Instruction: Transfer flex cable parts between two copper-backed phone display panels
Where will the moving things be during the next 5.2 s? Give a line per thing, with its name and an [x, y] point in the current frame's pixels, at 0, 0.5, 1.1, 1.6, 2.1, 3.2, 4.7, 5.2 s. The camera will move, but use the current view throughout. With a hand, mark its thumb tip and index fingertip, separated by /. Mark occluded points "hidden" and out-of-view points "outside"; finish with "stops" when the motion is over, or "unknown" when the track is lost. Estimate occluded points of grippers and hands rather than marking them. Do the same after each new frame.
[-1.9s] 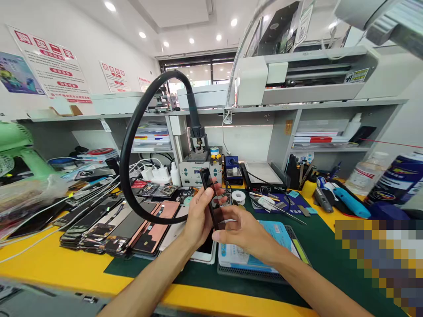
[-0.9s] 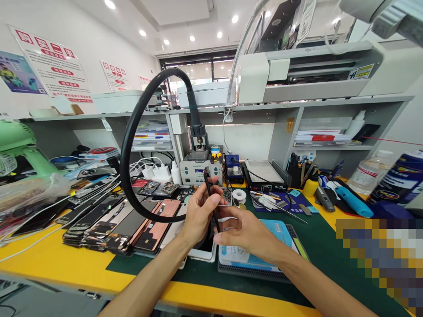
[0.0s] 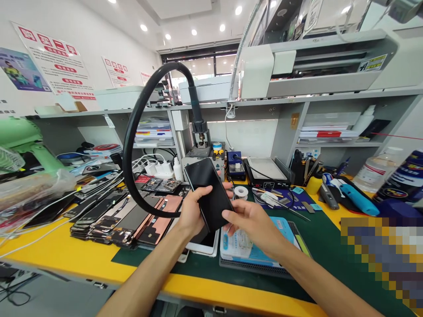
black smartphone: [210, 195] [217, 196] [219, 199] [226, 190] [224, 189] [224, 182] [229, 191] [227, 198]
left hand: [213, 186]/[225, 181] [217, 178]/[221, 189] [212, 178]/[225, 198] [225, 187]/[222, 181] [228, 191]/[224, 183] [231, 203]/[229, 158] [234, 209]/[230, 179] [230, 197]/[229, 184]
right hand: [221, 213]/[220, 214] [226, 206]/[222, 221] [228, 211]/[216, 212] [229, 205]/[223, 192] [226, 206]/[224, 191] [229, 224]/[229, 183] [226, 226]/[223, 191] [226, 227]/[219, 199]

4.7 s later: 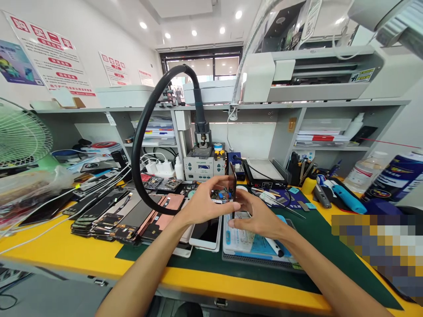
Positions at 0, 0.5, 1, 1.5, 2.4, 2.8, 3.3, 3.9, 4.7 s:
black smartphone: [233, 188] [231, 196] [229, 187] [226, 189] [226, 188] [227, 188] [234, 186] [246, 197] [249, 205]
left hand: [238, 205]/[234, 177] [235, 194]/[232, 183] [232, 187]/[230, 184] [228, 182]/[228, 183] [228, 184]/[227, 184] [229, 184]/[226, 182] [241, 203]/[235, 176] [246, 219]/[248, 189] [251, 224]/[250, 192]
right hand: [230, 222]/[226, 189] [230, 222]/[223, 197] [232, 225]/[224, 193] [233, 225]/[223, 193] [232, 224]/[224, 192] [234, 224]/[224, 191] [247, 190]/[233, 180] [248, 219]/[240, 173] [247, 209]/[243, 177]

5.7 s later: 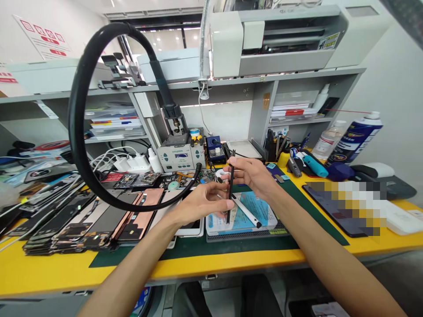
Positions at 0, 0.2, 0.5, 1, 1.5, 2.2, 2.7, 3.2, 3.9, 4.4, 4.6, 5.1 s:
black smartphone: [231, 190] [230, 189] [231, 187] [229, 179] [237, 162] [233, 164] [232, 167] [230, 170] [226, 176] [223, 177] [209, 165] [202, 160]
white pen-shaped tool with black end: [245, 210] [245, 210] [245, 210] [245, 210] [245, 210] [245, 210] [245, 210] [245, 210] [245, 210] [245, 210] [245, 210] [241, 187]
left hand: [235, 204]/[232, 191] [234, 207]/[232, 196] [235, 206]/[232, 202] [233, 198]/[232, 199] [234, 195]/[224, 174] [222, 191]/[226, 179] [222, 192]/[227, 180] [226, 187]/[222, 184] [228, 194]/[221, 184] [226, 194]/[221, 175] [215, 180]/[209, 165] [208, 173]/[202, 159]
right hand: [228, 159]/[226, 163] [230, 157]/[228, 164] [231, 156]/[229, 164] [227, 160]/[225, 168] [240, 149]/[236, 157] [239, 151]/[235, 159] [238, 151]/[233, 159] [230, 162]/[228, 157] [223, 169]/[222, 161] [224, 168]/[220, 157] [226, 172]/[232, 176] [248, 194]/[253, 193]

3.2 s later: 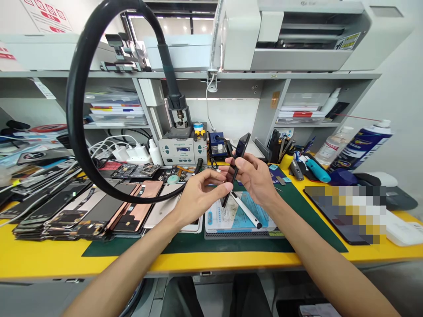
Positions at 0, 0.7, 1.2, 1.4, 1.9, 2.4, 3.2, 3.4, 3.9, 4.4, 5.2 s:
black smartphone: [235, 167] [230, 173] [228, 174] [213, 161] [205, 155] [220, 156] [216, 168] [215, 172] [223, 178] [222, 175] [234, 186]
white pen-shaped tool with black end: [245, 210] [245, 210] [245, 210] [245, 210] [243, 185] [258, 185] hidden hidden hidden hidden hidden
left hand: [231, 185]/[225, 182] [232, 192]/[224, 181] [230, 192]/[225, 172] [218, 176]/[212, 160] [211, 168]/[205, 154] [229, 177]/[216, 158] [224, 178]/[212, 160] [224, 183]/[210, 158] [230, 194]/[222, 166] [230, 197]/[223, 172] [239, 210]/[238, 181]
right hand: [237, 159]/[234, 154] [228, 166]/[226, 158] [230, 165]/[225, 153] [231, 170]/[235, 174] [250, 194]/[255, 193] [260, 182]/[264, 182] [232, 206]/[215, 181] [225, 176]/[219, 183] [223, 178]/[222, 181] [222, 177]/[219, 182] [231, 196]/[224, 160]

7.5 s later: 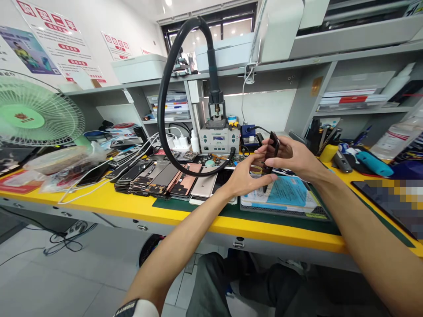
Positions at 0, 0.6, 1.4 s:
right hand: [266, 164]/[263, 144] [268, 164]/[263, 146] [266, 169]/[262, 152]

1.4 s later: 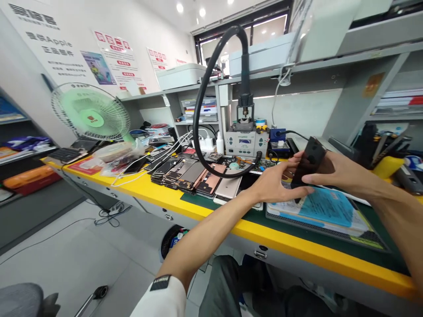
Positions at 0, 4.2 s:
left hand: [315, 193]/[306, 164] [190, 188]/[185, 182]
right hand: [301, 177]/[295, 158] [289, 175]/[291, 162]

